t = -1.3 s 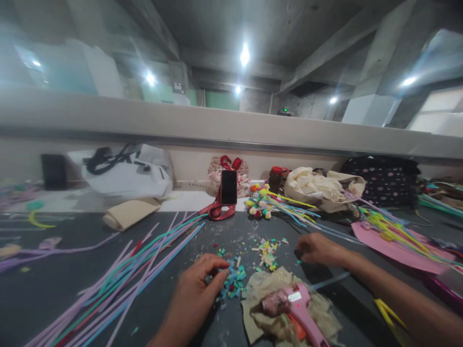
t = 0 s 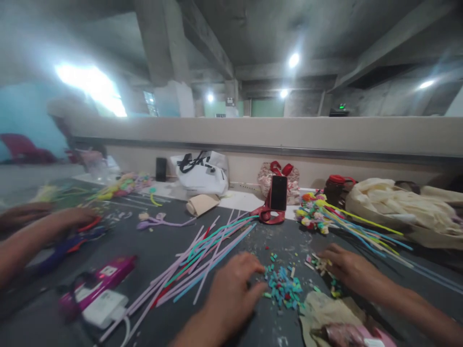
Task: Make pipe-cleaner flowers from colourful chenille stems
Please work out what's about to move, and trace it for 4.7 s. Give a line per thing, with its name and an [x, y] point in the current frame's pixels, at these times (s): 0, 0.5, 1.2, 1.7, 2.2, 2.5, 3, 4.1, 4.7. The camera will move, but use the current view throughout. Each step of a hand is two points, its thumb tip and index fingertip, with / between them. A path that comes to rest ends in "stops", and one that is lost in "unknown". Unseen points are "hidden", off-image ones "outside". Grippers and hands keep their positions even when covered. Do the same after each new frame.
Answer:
bundle of mixed-colour chenille stems: [195, 258] [202, 260] [196, 254] [210, 262] [203, 256] [210, 255] stops
left hand: [261, 282]/[265, 274] [216, 262]/[214, 243] [200, 251]/[205, 240] [214, 275]/[216, 251] [200, 264]/[207, 246] [205, 265]/[213, 247] [204, 263]/[212, 246] stops

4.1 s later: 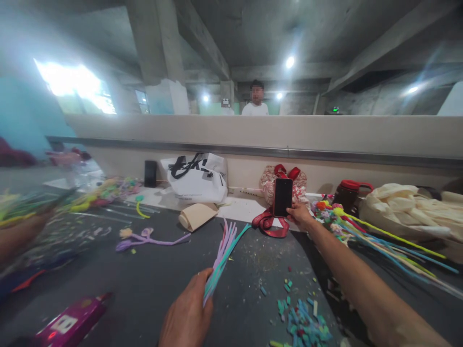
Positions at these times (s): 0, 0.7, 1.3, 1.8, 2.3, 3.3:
bundle of mixed-colour chenille stems: [210, 286] [206, 288] [205, 289] [200, 288] [201, 287] [204, 292]

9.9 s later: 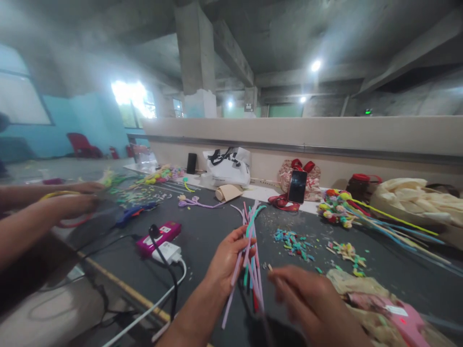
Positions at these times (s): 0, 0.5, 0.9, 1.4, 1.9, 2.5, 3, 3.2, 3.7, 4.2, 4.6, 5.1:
left hand: [251, 240]/[250, 228] [257, 271]/[255, 250] [248, 259]/[241, 241] [244, 233]/[241, 218] [254, 246]/[247, 248] [243, 241]/[242, 245] [240, 236]/[240, 246] [237, 233]/[237, 237] [237, 230]/[234, 227] [244, 232]/[244, 233] [254, 237]/[258, 242] [250, 236]/[254, 240]
right hand: [278, 284]/[266, 289] [250, 239]/[253, 243] [260, 242]/[262, 247] [264, 245]/[263, 249] [266, 238]/[265, 249] [262, 237]/[262, 244] [256, 245]/[258, 247] [259, 239]/[260, 242] [270, 235]/[267, 236] [268, 233]/[265, 234] [254, 246]/[256, 245] [250, 254]/[247, 252]

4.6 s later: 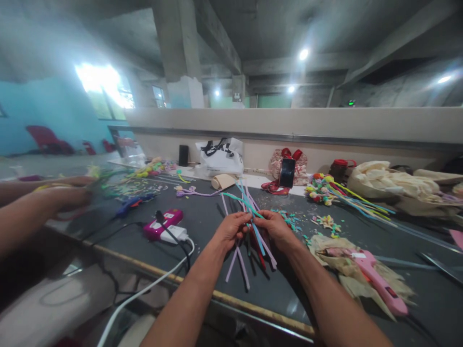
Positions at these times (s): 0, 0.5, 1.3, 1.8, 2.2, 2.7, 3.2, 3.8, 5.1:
bundle of mixed-colour chenille stems: [251, 224] [242, 227] [239, 229] [238, 227] [241, 230] [242, 229] [244, 224] [230, 222] [225, 225]
small bunch of lilac chenille stems: hidden hidden [267, 227] [275, 215] [269, 223] [262, 226] [258, 228] [275, 212] [318, 263]
left hand: [251, 215]/[254, 219] [247, 215]/[250, 218] [242, 217]/[242, 220] [240, 218]/[234, 215] [227, 230]/[224, 219] [246, 226]/[242, 221] [244, 218]/[241, 210] [253, 228]/[255, 229] [329, 252]/[335, 263]
right hand: [252, 221]/[253, 221] [248, 228]/[245, 227] [266, 222]/[267, 224] [270, 209]/[269, 209] [266, 222]/[267, 222] [255, 224]/[256, 224] [256, 224]/[258, 226] [271, 205]/[269, 206] [346, 265]/[334, 259]

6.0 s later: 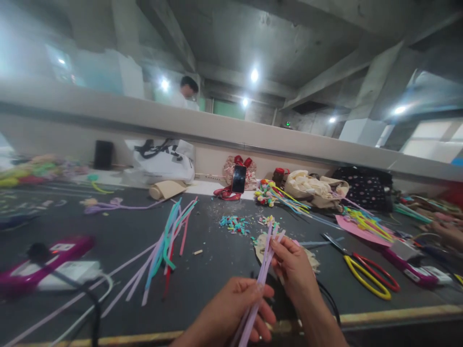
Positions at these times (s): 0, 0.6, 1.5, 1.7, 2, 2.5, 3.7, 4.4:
small bunch of lilac chenille stems: [260, 281] [265, 299] [258, 296] [256, 293] [256, 294] [222, 291] [210, 296] [172, 262]
left hand: [263, 283]/[272, 297] [273, 288]/[274, 276] [270, 279]/[274, 304] [268, 280]/[274, 299] [265, 276]/[273, 301] [242, 257]/[246, 268] [232, 254]/[237, 263] [204, 212]/[203, 215]
right hand: [271, 242]/[270, 250] [267, 264]/[264, 273] [268, 262]/[261, 261] [269, 268]/[262, 257] [270, 262]/[262, 263] [259, 246]/[249, 252] [231, 237]/[230, 242] [261, 240]/[257, 243]

